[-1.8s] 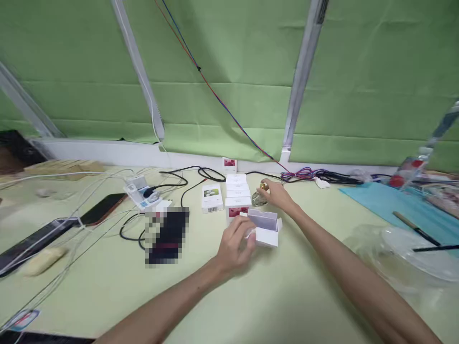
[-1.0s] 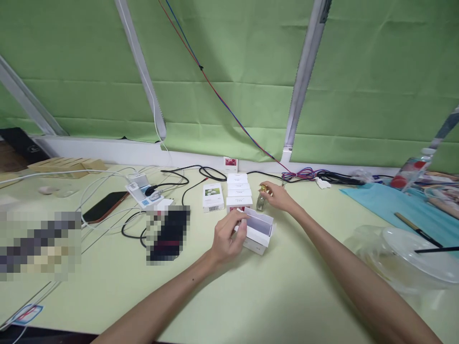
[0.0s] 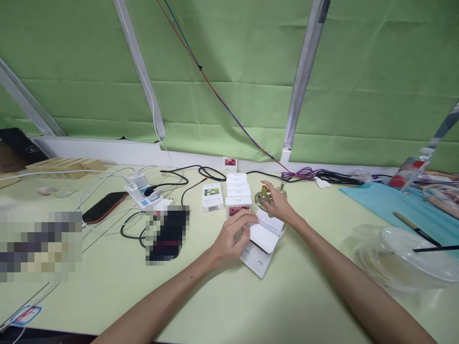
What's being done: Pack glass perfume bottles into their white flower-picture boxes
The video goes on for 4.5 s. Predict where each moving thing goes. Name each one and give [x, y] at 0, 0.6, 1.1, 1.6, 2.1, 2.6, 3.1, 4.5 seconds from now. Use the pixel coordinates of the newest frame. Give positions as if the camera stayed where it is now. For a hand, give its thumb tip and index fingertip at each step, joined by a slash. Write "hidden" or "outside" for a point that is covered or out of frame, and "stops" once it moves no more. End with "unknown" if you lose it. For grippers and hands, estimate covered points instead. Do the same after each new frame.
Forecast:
white flower-picture perfume box: [260, 247] [260, 262] [257, 262] [258, 260] [261, 256] [260, 252] [260, 249] [261, 234]
round glass perfume bottle with gold cap: [263, 199] [262, 199] [263, 200] [271, 206] [274, 209] [274, 209] [274, 210] [283, 202]
left hand: [250, 227]/[260, 227] [254, 240]/[269, 239] [259, 238]/[261, 239] [263, 238]/[260, 235] [271, 272]/[263, 242] [266, 263]/[266, 239] [266, 260]/[266, 237] [267, 246]/[261, 225]
right hand: [264, 200]/[261, 182] [263, 200]/[261, 185] [265, 202]/[262, 186] [273, 209]/[270, 192] [275, 213]/[275, 194] [276, 213]/[276, 193] [277, 213]/[276, 194] [290, 199]/[298, 189]

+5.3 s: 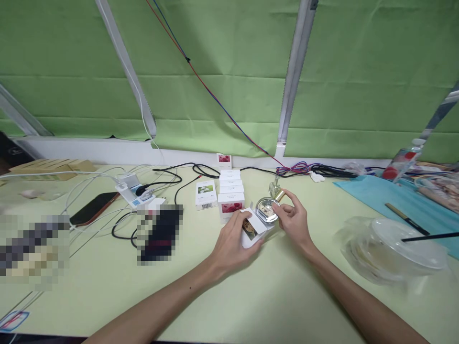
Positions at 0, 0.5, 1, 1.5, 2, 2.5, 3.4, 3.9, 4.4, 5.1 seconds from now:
round glass perfume bottle with gold cap: [268, 210] [267, 212] [266, 213] [268, 215] [267, 215] [263, 218] [260, 221] [260, 223] [263, 228] [263, 229]
left hand: [260, 239]/[252, 217] [259, 240]/[253, 218] [260, 242]/[254, 219] [260, 241]/[254, 219] [260, 241]/[255, 219] [260, 240]/[254, 220] [263, 240]/[251, 222] [263, 240]/[252, 224] [263, 244]/[254, 226] [257, 250]/[254, 226]
right hand: [273, 204]/[279, 191] [270, 205]/[276, 193] [269, 207]/[273, 194] [269, 207]/[273, 195] [269, 209]/[272, 193] [264, 210]/[271, 201] [262, 216]/[271, 206] [260, 216]/[270, 207] [266, 206]/[272, 211] [265, 207]/[268, 212]

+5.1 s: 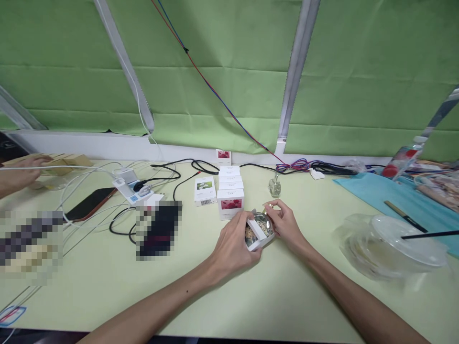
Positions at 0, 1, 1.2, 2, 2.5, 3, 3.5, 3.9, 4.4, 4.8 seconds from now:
right hand: [264, 204]/[267, 209] [267, 207]/[270, 213] [267, 207]/[271, 213] [269, 210]/[273, 217] [268, 210]/[272, 217] [267, 209]/[271, 216] [264, 209]/[266, 215] [263, 208]/[265, 216] [264, 208]/[269, 215] [265, 210]/[269, 215]

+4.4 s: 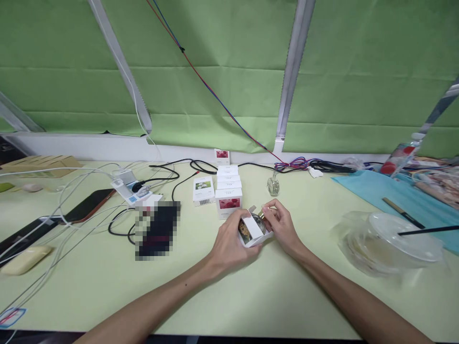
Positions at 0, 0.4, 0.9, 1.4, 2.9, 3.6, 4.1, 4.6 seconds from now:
right hand: [262, 207]/[267, 214] [263, 209]/[267, 214] [263, 212]/[267, 218] [263, 211]/[267, 217] [259, 213]/[264, 218] [258, 217]/[262, 223] [262, 212]/[261, 222] [258, 212]/[258, 221]

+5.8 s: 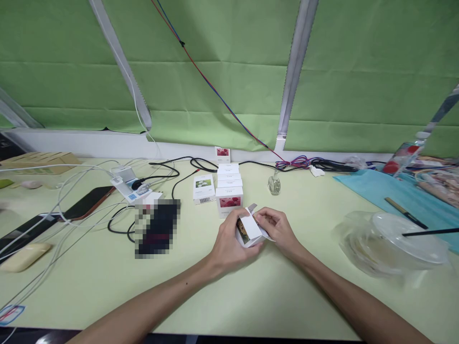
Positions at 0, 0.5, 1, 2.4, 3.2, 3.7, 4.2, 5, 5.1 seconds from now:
white flower-picture perfume box: [249, 230] [249, 230] [249, 230] [257, 232] [253, 228] [253, 224] [257, 213] stops
left hand: [259, 242]/[250, 217] [259, 241]/[250, 218] [258, 241]/[249, 218] [266, 248]/[249, 214] [260, 246]/[245, 199] [259, 242]/[245, 197] [246, 220]/[242, 196] [244, 220]/[250, 203] [245, 220]/[251, 205]
right hand: [254, 216]/[254, 223] [253, 218]/[252, 224] [254, 217]/[250, 228] [276, 198]/[258, 203] [273, 201]/[258, 197] [272, 202]/[258, 198] [275, 201]/[269, 196] [272, 207]/[268, 196] [273, 206]/[268, 198]

